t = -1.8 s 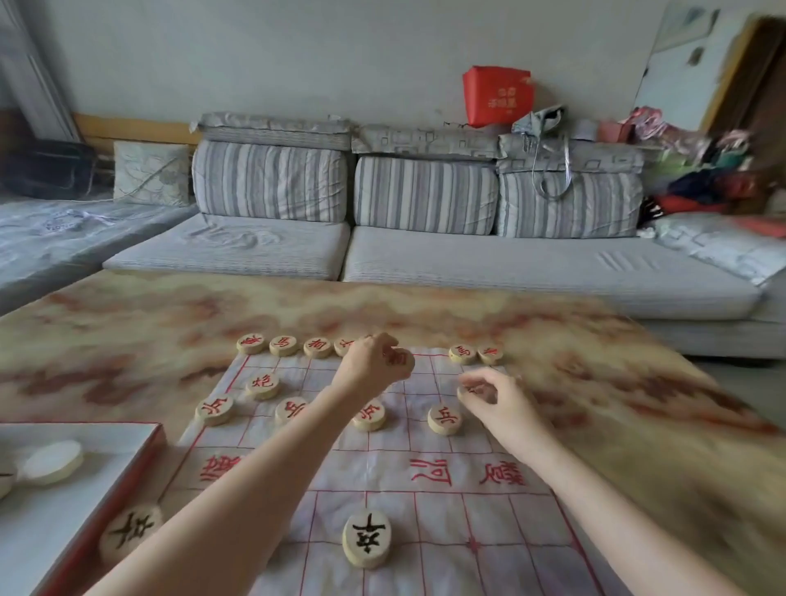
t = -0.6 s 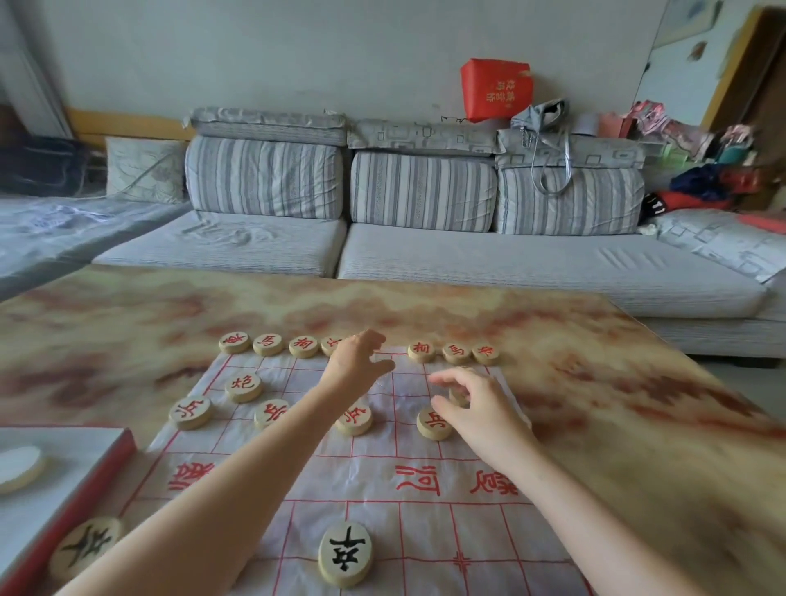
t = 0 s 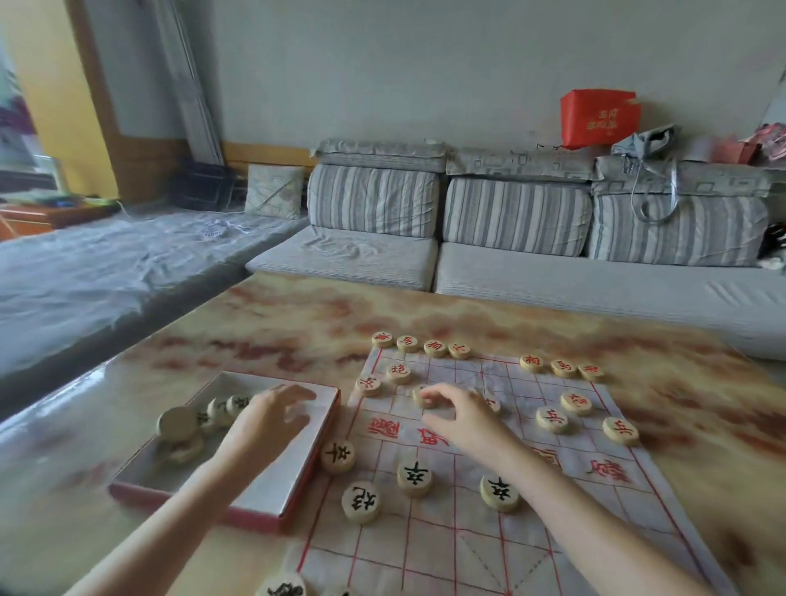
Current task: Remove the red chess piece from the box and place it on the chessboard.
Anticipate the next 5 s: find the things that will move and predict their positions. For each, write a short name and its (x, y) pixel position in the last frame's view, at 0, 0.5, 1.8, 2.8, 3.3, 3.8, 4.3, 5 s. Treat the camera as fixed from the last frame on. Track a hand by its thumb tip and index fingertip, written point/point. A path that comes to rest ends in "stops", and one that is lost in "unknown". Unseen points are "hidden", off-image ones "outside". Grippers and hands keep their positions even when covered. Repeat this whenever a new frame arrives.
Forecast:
red general chess piece: (275, 403) (275, 403) (278, 426) (327, 418) (456, 411) (492, 365) (482, 353) (480, 354)
black horse chess piece: (177, 424) (175, 424) (201, 470) (240, 437) (395, 412) (449, 399) (450, 399) (444, 417)
left hand: (304, 417)/(314, 397) (190, 447)/(179, 404) (215, 445)/(216, 439) (264, 460)/(264, 421) (405, 437)/(407, 397) (459, 417)/(456, 383) (460, 419)/(459, 383) (452, 440)/(450, 400)
right hand: (421, 411)/(415, 389) (274, 436)/(272, 409) (282, 404)/(284, 392) (312, 437)/(320, 391) (444, 426)/(451, 389) (483, 373)/(491, 352) (472, 359)/(485, 341) (479, 383)/(476, 365)

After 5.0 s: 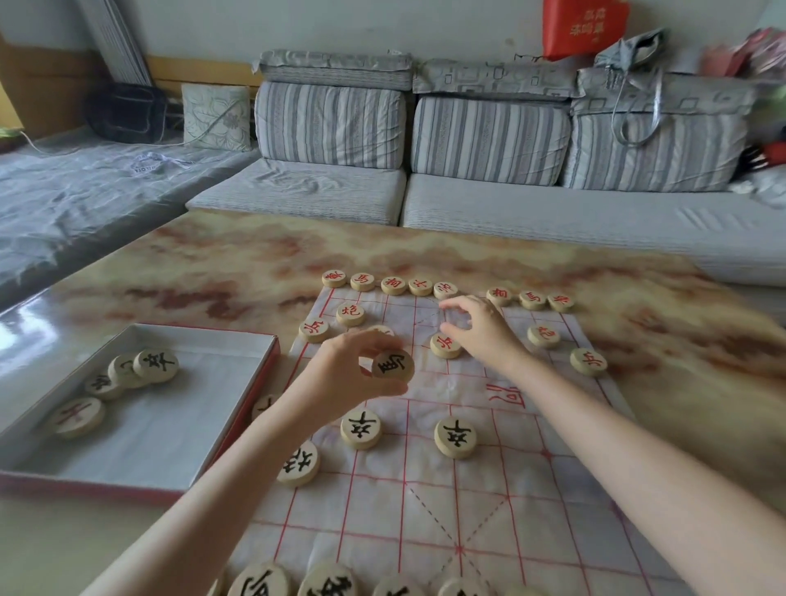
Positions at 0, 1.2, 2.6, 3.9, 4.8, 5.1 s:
black horse chess piece: (392, 365) outside hidden hidden hidden hidden
black cannon chess piece: (126, 371) (126, 371) (126, 371) (141, 378) (127, 387) (186, 387)
black soldier chess piece: (156, 365) (156, 365) (156, 365) (166, 368) (185, 379) (242, 383)
left hand: (406, 388)/(404, 343) outside/(710, 589) (288, 494)/(295, 463) (141, 396)/(135, 358) (149, 400)/(127, 354) (204, 411)/(191, 356)
right hand: (441, 322)/(438, 302) (746, 574)/(723, 529) (499, 511)/(484, 464) (160, 390)/(152, 348) (160, 399)/(184, 357) (217, 404)/(241, 348)

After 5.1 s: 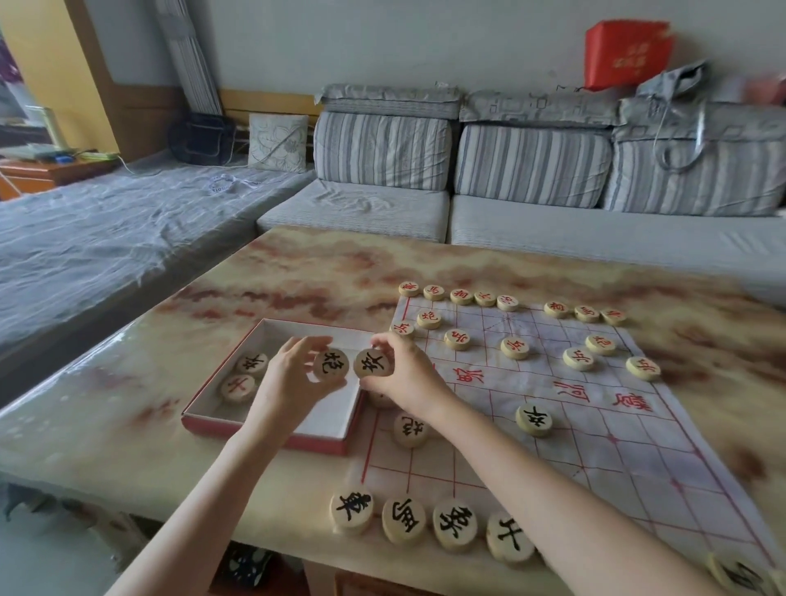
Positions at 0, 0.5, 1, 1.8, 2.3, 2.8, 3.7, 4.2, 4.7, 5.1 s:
black cannon chess piece: (332, 364) (432, 389) (543, 426) (547, 418) (552, 428) (666, 465) (684, 484) stops
black soldier chess piece: (371, 364) (521, 399) (679, 448) (662, 434) (616, 435) stops
red advisor chess piece: (238, 387) (238, 387) (238, 387) (238, 387) (238, 387) (238, 387) (238, 387) (238, 387) (250, 386) (255, 395)
left hand: (343, 383)/(332, 341) (448, 409)/(437, 370) (560, 451)/(549, 406) (563, 439)/(554, 399) (568, 454)/(559, 409) (690, 490)/(671, 438) (628, 459)/(622, 430) (391, 409)/(397, 392) (263, 401)/(259, 376) (273, 406)/(260, 371)
right hand: (359, 377)/(369, 337) (505, 418)/(509, 379) (658, 467)/(662, 429) (649, 451)/(650, 413) (609, 447)/(609, 407) (739, 469)/(737, 442) (699, 469)/(688, 443) (522, 431)/(511, 407) (381, 401)/(372, 382) (331, 382)/(322, 365)

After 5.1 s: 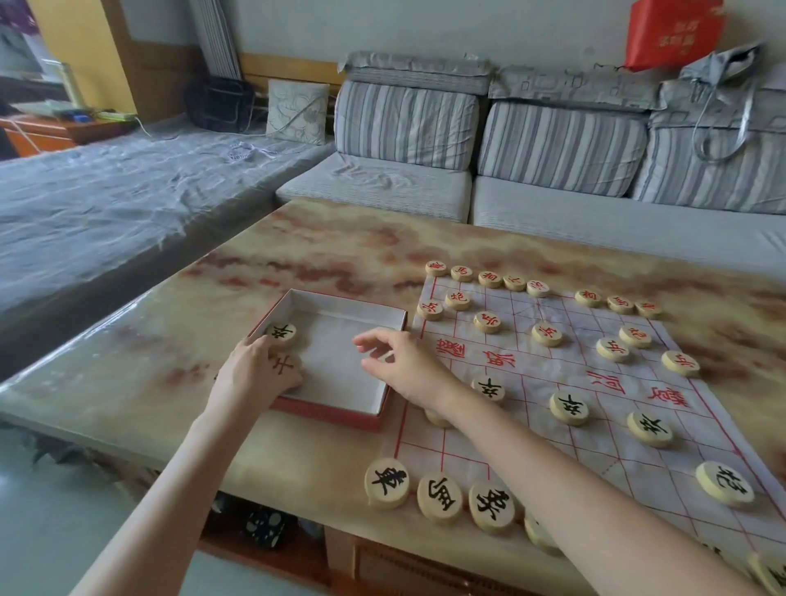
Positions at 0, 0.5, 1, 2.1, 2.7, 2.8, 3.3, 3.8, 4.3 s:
black soldier chess piece: (280, 333) (282, 334) (339, 323) (746, 441) (743, 448) stops
red advisor chess piece: (282, 365) (265, 362) (290, 348) (603, 381) (620, 393) (615, 393) (593, 347) (570, 292) (560, 294)
left hand: (302, 377)/(288, 342) (285, 374)/(267, 344) (312, 365)/(295, 335) (627, 402)/(610, 361) (640, 415)/(624, 375) (636, 413)/(620, 374) (613, 365)/(598, 333) (579, 302)/(572, 281) (573, 296)/(562, 282)
right hand: (364, 357)/(354, 339) (279, 348)/(281, 319) (333, 337)/(339, 302) (730, 459)/(732, 420) (726, 462)/(729, 430) (728, 462)/(730, 429) (687, 393)/(682, 369) (622, 321)/(615, 303) (622, 321)/(615, 304)

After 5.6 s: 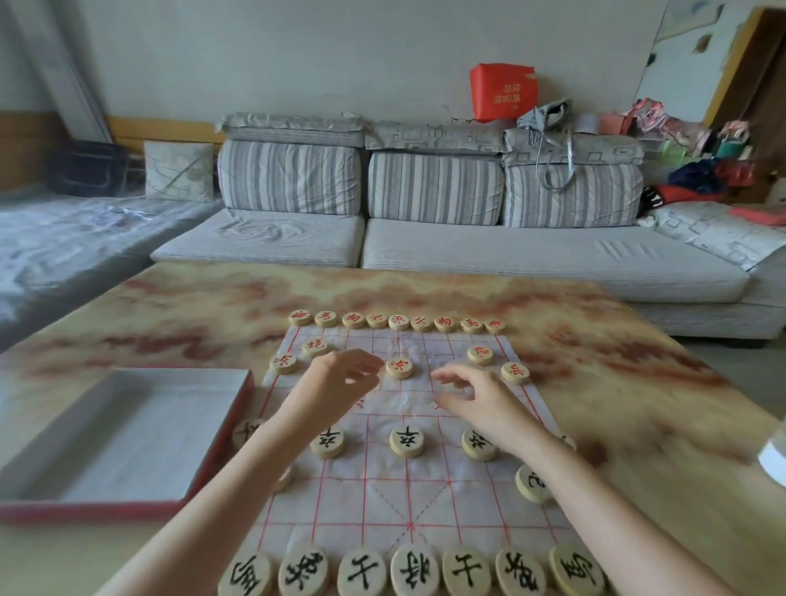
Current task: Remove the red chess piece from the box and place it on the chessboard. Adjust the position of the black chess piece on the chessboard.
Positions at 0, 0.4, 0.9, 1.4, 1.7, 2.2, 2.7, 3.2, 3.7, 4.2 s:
black horse chess piece: (247, 575) (247, 575) (247, 575) (238, 588) (233, 585) (236, 584) (230, 595) (230, 593) outside outside
black advisor chess piece: (362, 574) (362, 574) (362, 574) (362, 574) (362, 574) (362, 574) (362, 574) (362, 574) (362, 574) (355, 589)
left hand: (374, 377)/(384, 364) (251, 494)/(269, 471) (159, 591)/(169, 547) outside/(193, 547) outside/(187, 551) outside/(180, 555) outside/(177, 551) outside/(180, 558) outside/(267, 543) outside/(313, 534)
right hand: (433, 390)/(428, 370) (339, 500)/(334, 464) outside/(240, 523) outside/(237, 546) outside/(210, 540) outside/(230, 543) outside/(230, 550) outside/(226, 545) outside/(327, 519) outside/(344, 536)

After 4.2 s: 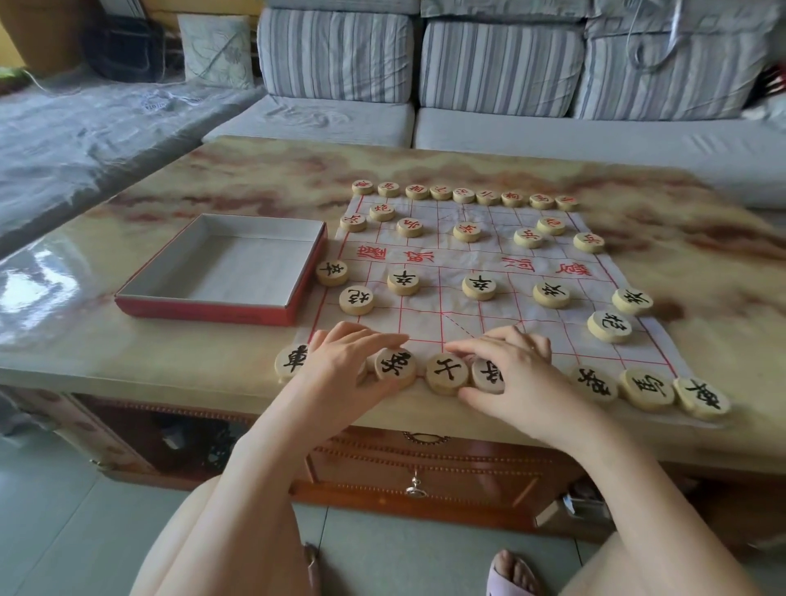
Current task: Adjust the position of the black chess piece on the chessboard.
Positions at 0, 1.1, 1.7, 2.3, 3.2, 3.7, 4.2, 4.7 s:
left hand: (406, 378)/(409, 332) (414, 390)/(403, 340) (408, 385)/(404, 334) (423, 385)/(409, 325) (511, 389)/(514, 344) (515, 396)/(519, 348) (532, 405)/(511, 338) (518, 400)/(508, 345)
right hand: (451, 380)/(438, 333) (427, 382)/(431, 313) (428, 388)/(432, 333) (467, 372)/(471, 317) (540, 388)/(532, 351) (548, 393)/(536, 332) (528, 388)/(527, 327) (526, 396)/(531, 334)

